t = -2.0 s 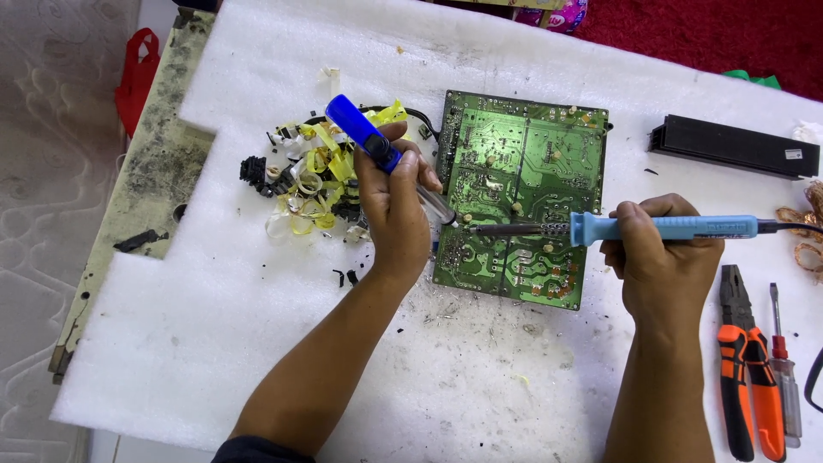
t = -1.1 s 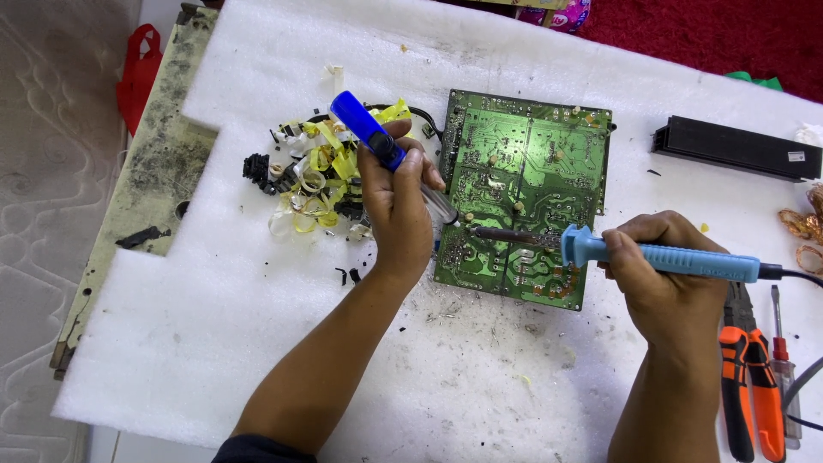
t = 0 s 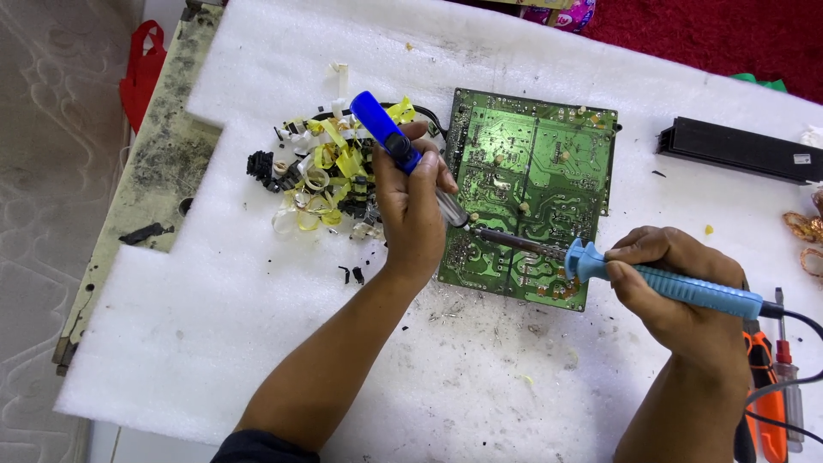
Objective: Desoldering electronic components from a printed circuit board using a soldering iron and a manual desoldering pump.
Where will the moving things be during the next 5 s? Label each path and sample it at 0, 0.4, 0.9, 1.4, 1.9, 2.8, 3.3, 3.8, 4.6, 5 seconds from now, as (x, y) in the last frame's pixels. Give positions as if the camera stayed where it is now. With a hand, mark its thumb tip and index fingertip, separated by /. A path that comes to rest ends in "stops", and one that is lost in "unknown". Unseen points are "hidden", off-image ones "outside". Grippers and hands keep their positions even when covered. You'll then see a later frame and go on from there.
blue and silver desoldering pump: (409, 159) (454, 170) (372, 169) (378, 159) (396, 166) (388, 157) (387, 154) (390, 155) (397, 158) (400, 159)
light blue soldering iron: (615, 270) (702, 228) (688, 233) (678, 251) (628, 264) (619, 265) (611, 288) (595, 311) (614, 289) (611, 297)
left hand: (431, 159)/(425, 129) (477, 181)/(474, 147) (317, 131)/(389, 182) (368, 140)/(388, 129) (391, 142)/(413, 145) (381, 134)/(401, 137) (381, 132)/(401, 137) (383, 132)/(406, 137) (393, 138)/(415, 142) (403, 143)/(423, 146)
right hand: (607, 267)/(613, 262) (731, 216)/(712, 220) (695, 234)/(690, 221) (693, 232)/(696, 246) (654, 248)/(651, 270) (644, 245)/(637, 265) (620, 268)/(638, 290) (597, 292)/(617, 313) (624, 268)/(643, 293) (617, 279)/(635, 300)

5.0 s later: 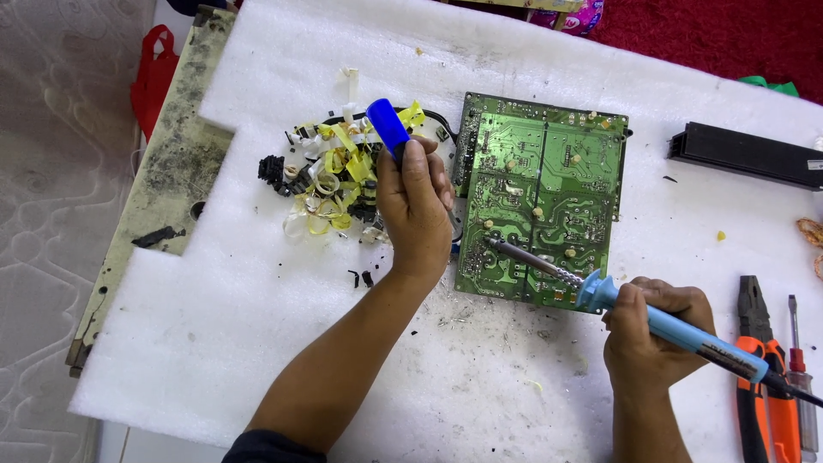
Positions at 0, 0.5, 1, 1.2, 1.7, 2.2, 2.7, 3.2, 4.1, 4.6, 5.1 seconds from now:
blue and silver desoldering pump: (411, 165) (411, 165) (406, 162) (405, 161) (406, 160) (411, 163) (412, 163) (413, 165) (402, 153) (428, 161) (462, 172)
light blue soldering iron: (622, 304) (619, 306) (637, 270) (646, 268) (632, 264) (634, 264) (632, 266) (627, 284) (622, 300) (623, 289) (689, 278)
left hand: (415, 148)/(435, 152) (414, 148)/(432, 149) (410, 145)/(430, 146) (407, 145)/(428, 145) (407, 144)/(429, 144) (411, 146)/(434, 148) (411, 147)/(435, 147) (411, 147)/(434, 148) (400, 135)/(421, 130) (447, 157)/(446, 131) (486, 178)/(485, 152)
right hand: (629, 285)/(647, 307) (613, 282)/(621, 306) (647, 255)/(644, 264) (663, 250)/(655, 262) (651, 248)/(641, 259) (653, 247)/(643, 257) (648, 251)/(639, 263) (624, 274)/(629, 279) (607, 290)/(621, 290) (619, 282)/(630, 286) (704, 264)/(699, 277)

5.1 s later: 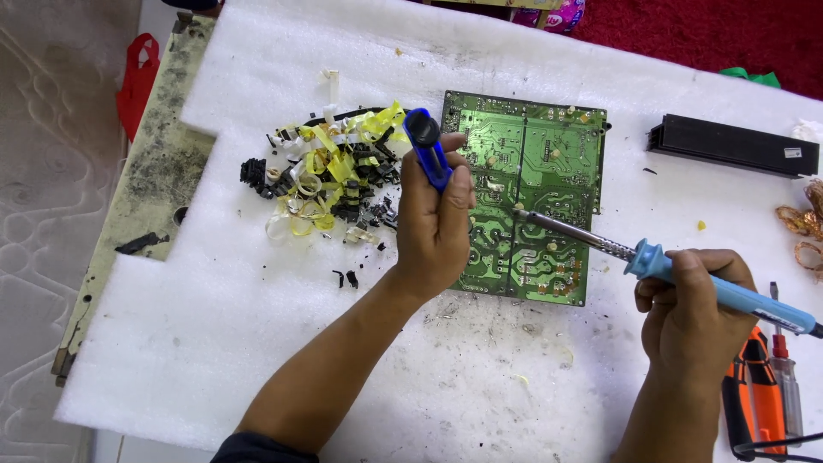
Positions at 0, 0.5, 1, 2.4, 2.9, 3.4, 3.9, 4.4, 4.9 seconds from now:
blue and silver desoldering pump: (437, 170) (379, 160) (368, 150) (425, 155) (426, 156) (398, 148) (391, 152) stops
light blue soldering iron: (667, 269) (632, 270) (637, 270) (615, 260) (613, 260) (612, 268) (608, 269) stops
left hand: (461, 175)/(459, 149) (365, 132)/(391, 133) (389, 139)/(383, 118) (446, 155)/(442, 114) (447, 155)/(443, 114) (419, 141)/(412, 109) (407, 143)/(408, 119) (402, 144)/(404, 126) (401, 146)/(404, 127)
right hand: (681, 255)/(677, 268) (640, 255)/(640, 268) (645, 253)/(646, 266) (630, 244)/(622, 249) (626, 244)/(620, 250) (615, 257)/(617, 262) (608, 269)/(610, 254) (599, 274)/(604, 260) (604, 268)/(606, 257)

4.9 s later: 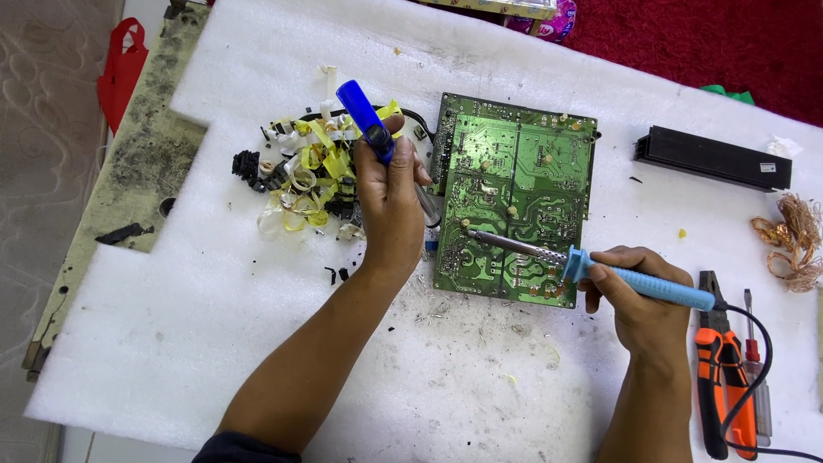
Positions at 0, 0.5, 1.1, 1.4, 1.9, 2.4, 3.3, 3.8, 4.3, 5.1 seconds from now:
blue and silver desoldering pump: (387, 152) (389, 156) (411, 164) (448, 182) (387, 161) (391, 161) (418, 200) (425, 204) (388, 156) (412, 156)
light blue soldering iron: (592, 269) (592, 270) (608, 259) (658, 255) (636, 254) (629, 255) (555, 248) (553, 255) (620, 265) (658, 258)
left hand: (400, 143)/(404, 124) (406, 151)/(398, 121) (430, 167)/(428, 135) (468, 190)/(469, 158) (380, 139)/(405, 151) (378, 139)/(407, 125) (392, 181)/(409, 152) (409, 191)/(417, 159) (415, 156)/(398, 122) (423, 148)/(417, 114)
right hand: (592, 270)/(594, 260) (591, 273)/(596, 260) (618, 251)/(614, 253) (682, 246)/(664, 251) (656, 243)/(642, 248) (647, 243)/(635, 247) (520, 281)/(550, 243) (522, 279)/(545, 252) (627, 284)/(624, 263) (699, 246)/(656, 243)

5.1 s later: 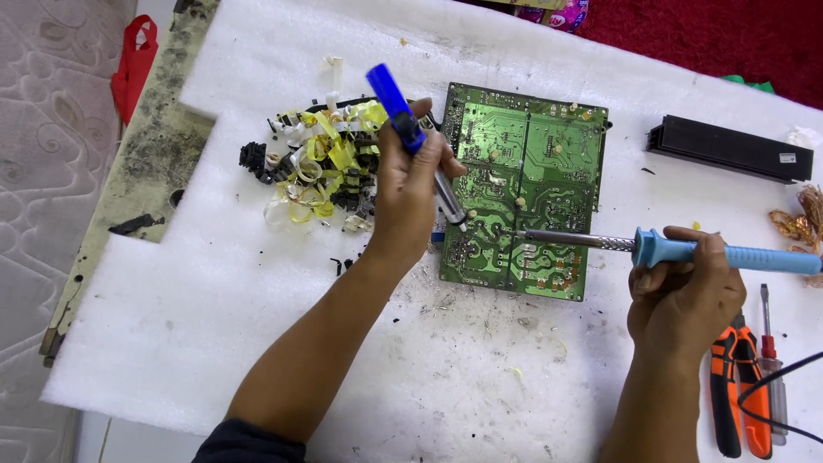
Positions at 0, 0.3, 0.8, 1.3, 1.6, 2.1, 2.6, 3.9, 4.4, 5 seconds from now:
blue and silver desoldering pump: (415, 145) (419, 144) (438, 148) (452, 163) (452, 163) (451, 163) (449, 166) (447, 172) (450, 174) (443, 169)
light blue soldering iron: (669, 250) (664, 244) (664, 249) (661, 247) (659, 248) (659, 252) (658, 269) (649, 286) (646, 292) (666, 267)
left hand: (427, 137)/(421, 102) (437, 138)/(429, 100) (463, 153)/(451, 100) (470, 166)/(464, 121) (472, 167)/(465, 121) (472, 167)/(463, 120) (467, 169)/(461, 124) (467, 178)/(453, 132) (471, 181)/(459, 134) (462, 174)/(455, 130)
right hand: (712, 237)/(667, 235) (699, 228)/(661, 231) (688, 227)/(675, 245) (683, 230)/(667, 239) (680, 230)/(663, 239) (679, 234)/(666, 243) (667, 256)/(662, 260) (641, 293)/(649, 276) (636, 300)/(645, 286) (684, 244)/(673, 262)

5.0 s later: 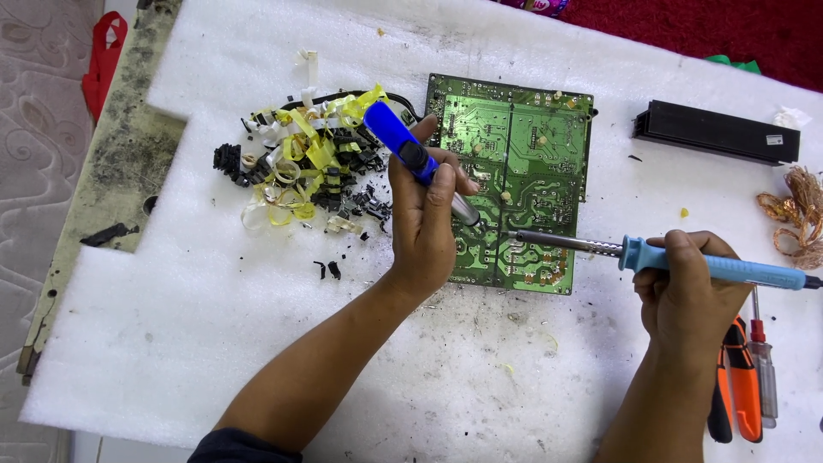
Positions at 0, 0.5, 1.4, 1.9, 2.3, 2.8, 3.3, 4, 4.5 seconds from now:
blue and silver desoldering pump: (423, 167) (423, 167) (428, 168) (430, 171) (433, 172) (436, 174) (439, 175) (456, 179) (386, 177)
light blue soldering iron: (655, 257) (647, 255) (645, 271) (639, 283) (637, 284) (636, 287) (637, 283) (665, 257) (658, 246)
left hand: (443, 172)/(434, 125) (443, 172)/(434, 125) (451, 176)/(444, 128) (451, 177)/(444, 130) (453, 179)/(447, 131) (454, 182)/(450, 134) (457, 182)/(455, 134) (475, 188)/(478, 147) (342, 148)/(411, 202)
right hand: (673, 233)/(662, 252) (667, 231)/(660, 251) (666, 249)/(661, 273) (646, 261)/(656, 283) (634, 264)/(645, 276) (625, 270)/(640, 277) (627, 272)/(638, 273) (667, 242)/(677, 250) (682, 223)/(674, 239)

